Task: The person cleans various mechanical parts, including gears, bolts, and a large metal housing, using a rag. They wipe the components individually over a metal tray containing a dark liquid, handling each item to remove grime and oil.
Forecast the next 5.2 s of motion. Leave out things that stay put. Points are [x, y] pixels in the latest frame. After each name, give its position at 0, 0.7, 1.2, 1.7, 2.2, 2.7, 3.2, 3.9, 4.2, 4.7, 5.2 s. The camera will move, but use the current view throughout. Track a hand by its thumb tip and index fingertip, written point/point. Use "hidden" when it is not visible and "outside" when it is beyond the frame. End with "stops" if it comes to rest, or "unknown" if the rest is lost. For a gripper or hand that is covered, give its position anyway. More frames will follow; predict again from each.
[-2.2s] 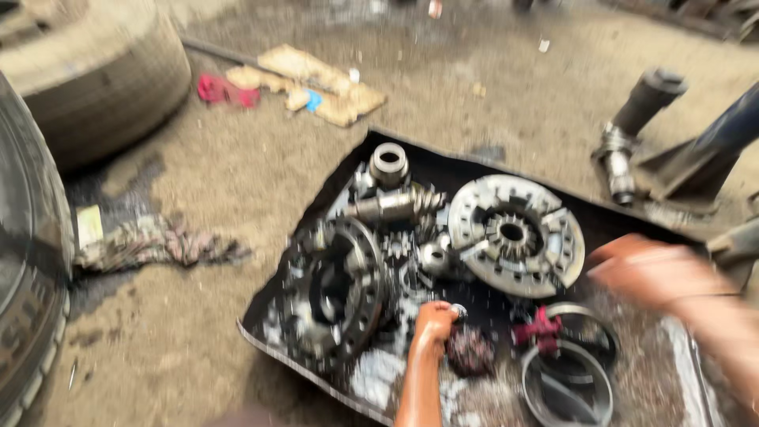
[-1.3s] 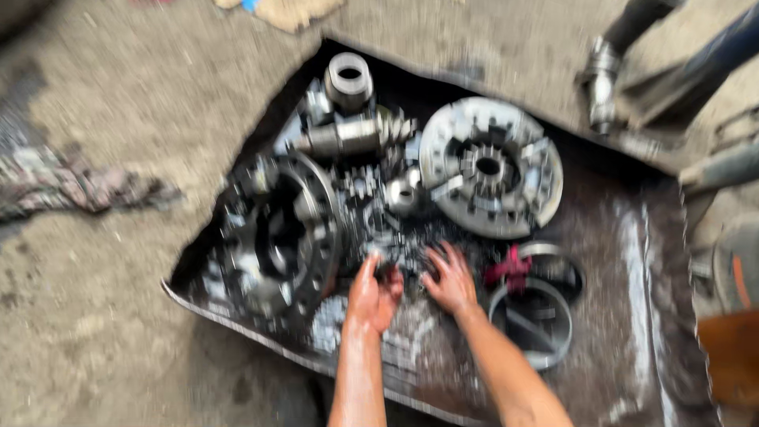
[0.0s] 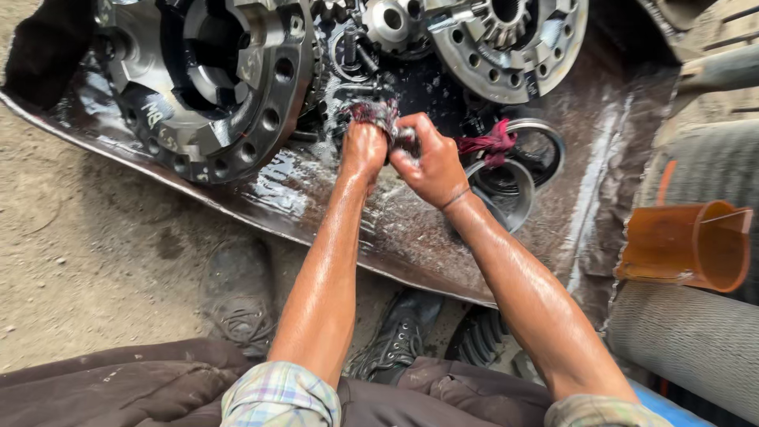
dark threaded flange bolt: [400, 135] hidden hidden hidden [367, 99] [362, 108] [372, 112] [385, 117] [375, 124] [380, 122] [371, 116]
wet dark maroon rag: [377, 115] [423, 110] [425, 127] [426, 141] [412, 111] [412, 109] [390, 122] [402, 140] [408, 121] [409, 98] [405, 127]
left hand: [379, 114]/[385, 131] [383, 91]/[374, 126] unknown
right hand: [396, 151]/[401, 125] [415, 128]/[422, 114] unknown

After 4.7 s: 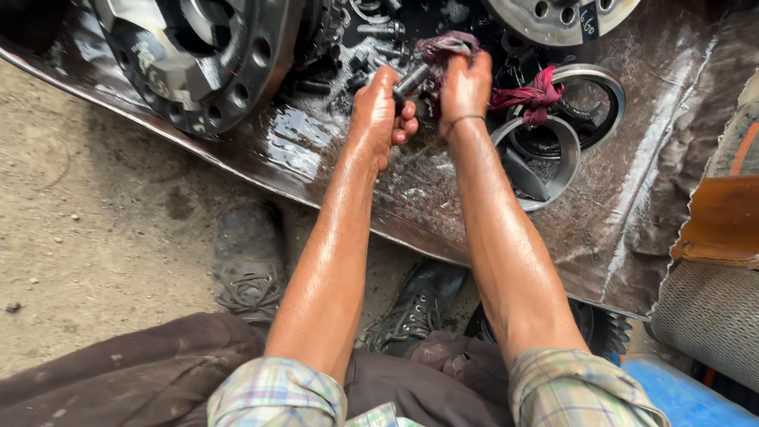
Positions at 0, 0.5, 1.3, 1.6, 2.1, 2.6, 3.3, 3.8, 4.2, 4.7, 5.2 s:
dark threaded flange bolt: [409, 83] [399, 76] hidden hidden [397, 57] [390, 41] [369, 48] [385, 43] [399, 39] [398, 45] hidden
wet dark maroon rag: [446, 55] [440, 91] [432, 87] [434, 65] [451, 51] [444, 70] [443, 55] [429, 35] [452, 52] [422, 78] [400, 35]
left hand: [395, 75]/[404, 93] [381, 49]/[386, 76] [413, 31]/[410, 59] [398, 1]/[405, 38] [371, 18]/[387, 49] [374, 23]/[385, 43] [355, 43]/[379, 68] [386, 33]/[393, 68] [387, 26]/[395, 65] [373, 16]/[392, 39] [379, 24]/[399, 43]
right hand: [453, 61]/[458, 46] [433, 110]/[439, 64] [434, 74]/[427, 52] [432, 89]/[440, 31] [451, 66]/[469, 41] [412, 82]/[429, 59] [439, 56]/[447, 30] [406, 58]/[432, 12] [433, 68]/[463, 32] [414, 104]/[423, 61] [402, 101]/[414, 30]

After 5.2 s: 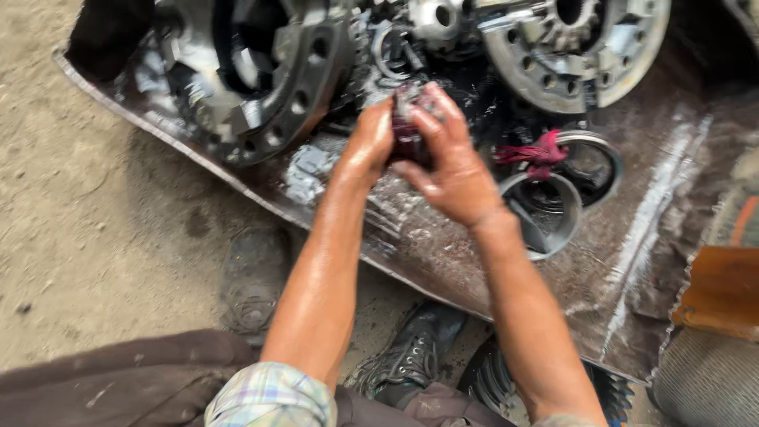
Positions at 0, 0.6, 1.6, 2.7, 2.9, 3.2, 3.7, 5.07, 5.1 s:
wet dark maroon rag: [410, 116] [435, 120] [429, 121] [449, 95] [445, 137] [477, 98] [430, 99] [498, 137] [491, 136]
left hand: [395, 102]/[410, 116] [410, 89]/[408, 96] [409, 110]/[400, 124] [430, 107]/[416, 117] [428, 102]/[415, 122] [377, 94]/[388, 119] [388, 91]/[393, 96] [499, 75]/[487, 89] [486, 74]/[476, 92]
right hand: [410, 165]/[422, 114] [433, 110]/[430, 99] [433, 137]/[454, 114] [448, 116]/[451, 104] [453, 110]/[436, 123] [477, 100]/[492, 92] [418, 121]/[430, 97] [507, 115]/[492, 130] [509, 117]/[496, 130]

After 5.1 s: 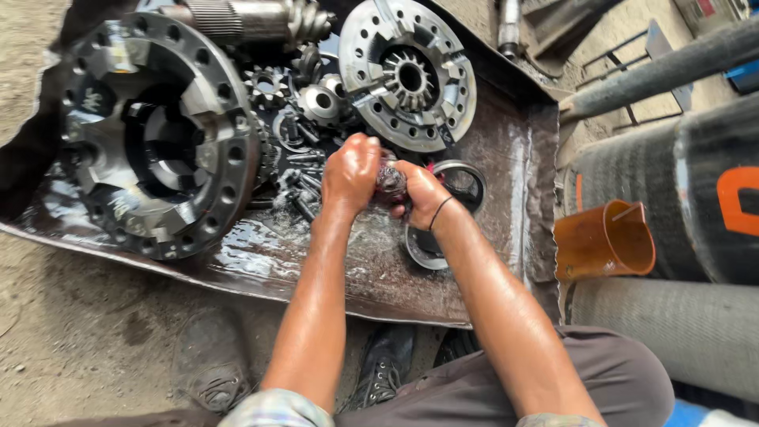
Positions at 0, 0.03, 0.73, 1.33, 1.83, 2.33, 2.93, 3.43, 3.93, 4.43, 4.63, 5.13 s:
dark threaded flange bolt: hidden hidden [333, 199] [316, 177] [315, 178] [314, 178] [331, 178] [346, 179] [341, 184] [337, 188] [325, 185] [310, 187]
wet dark maroon rag: [390, 181] [384, 181] [365, 161] [350, 185] [362, 179] [358, 174] [345, 178] [363, 182] [340, 179] [373, 175] [353, 189] [351, 197]
left hand: [374, 139]/[369, 149] [364, 139]/[361, 153] [318, 194]/[322, 198] [296, 166]/[308, 179] [343, 176]/[346, 197] [304, 165]/[309, 171] [332, 185]/[345, 196] [338, 167]/[345, 180] [323, 176]/[330, 182] [334, 181]/[337, 188] [320, 179]/[331, 187] [301, 177]/[311, 183]
right hand: [391, 163]/[384, 177] [393, 164]/[387, 175] [356, 185]/[368, 157] [346, 195]/[347, 176] [361, 181]/[368, 174] [344, 202]/[355, 174] [347, 193]/[341, 174] [355, 192]/[368, 173] [345, 195]/[350, 174] [367, 174]/[378, 167] [345, 209]/[350, 181] [348, 204]/[351, 187]

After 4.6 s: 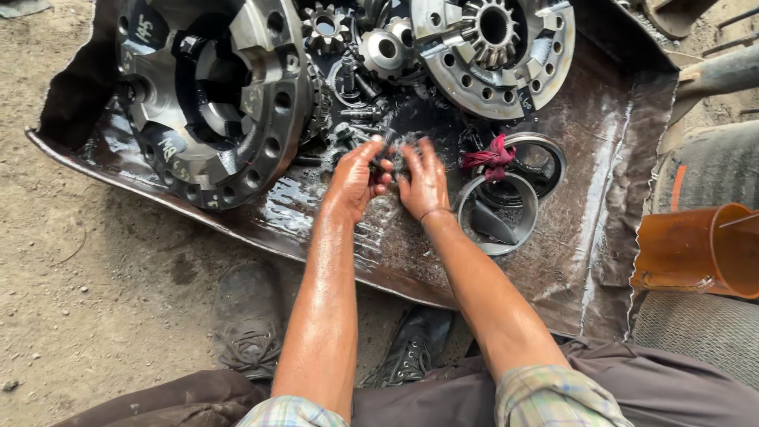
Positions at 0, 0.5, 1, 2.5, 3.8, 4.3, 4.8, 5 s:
dark threaded flange bolt: [382, 149] [365, 148] hidden [379, 145] [409, 148] [468, 148] [520, 119] [516, 123]
wet dark maroon rag: [410, 155] [407, 166] [398, 146] [436, 138] hidden [402, 162] stops
left hand: [378, 142]/[388, 152] [357, 136]/[367, 144] [380, 145]/[390, 158] [372, 124]/[387, 141] [398, 133]/[398, 133] [457, 125]/[458, 103] [514, 118]/[524, 96] [521, 138]/[527, 106]
right hand: [399, 176]/[408, 147] [403, 172]/[409, 154] [393, 147]/[403, 136] [494, 116]/[449, 110] [436, 125]/[420, 123] [464, 124]/[465, 133] [549, 134]/[540, 95] [557, 133]/[553, 93]

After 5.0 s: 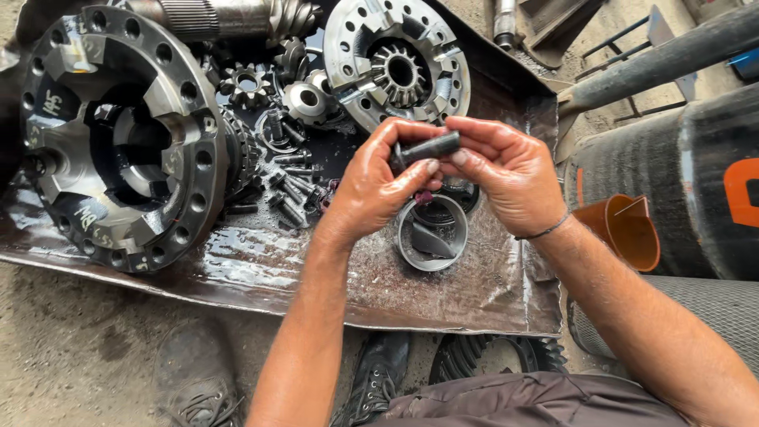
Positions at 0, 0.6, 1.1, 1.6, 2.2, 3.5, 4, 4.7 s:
dark threaded flange bolt: [426, 149] [434, 156] [432, 158] [434, 164] [429, 159] [431, 160] [430, 162] [433, 168]
left hand: [432, 162]/[431, 134] [441, 171]/[435, 140] [436, 173]/[432, 147] [437, 177]/[432, 154] [432, 173]/[428, 149] [434, 174]/[430, 150] stops
right hand: [460, 153]/[450, 121] [468, 166]/[467, 138] [467, 170]/[477, 145] [475, 163]/[471, 153] [475, 160]/[465, 146] [472, 164]/[460, 142] [469, 167]/[462, 150] [465, 171]/[454, 152]

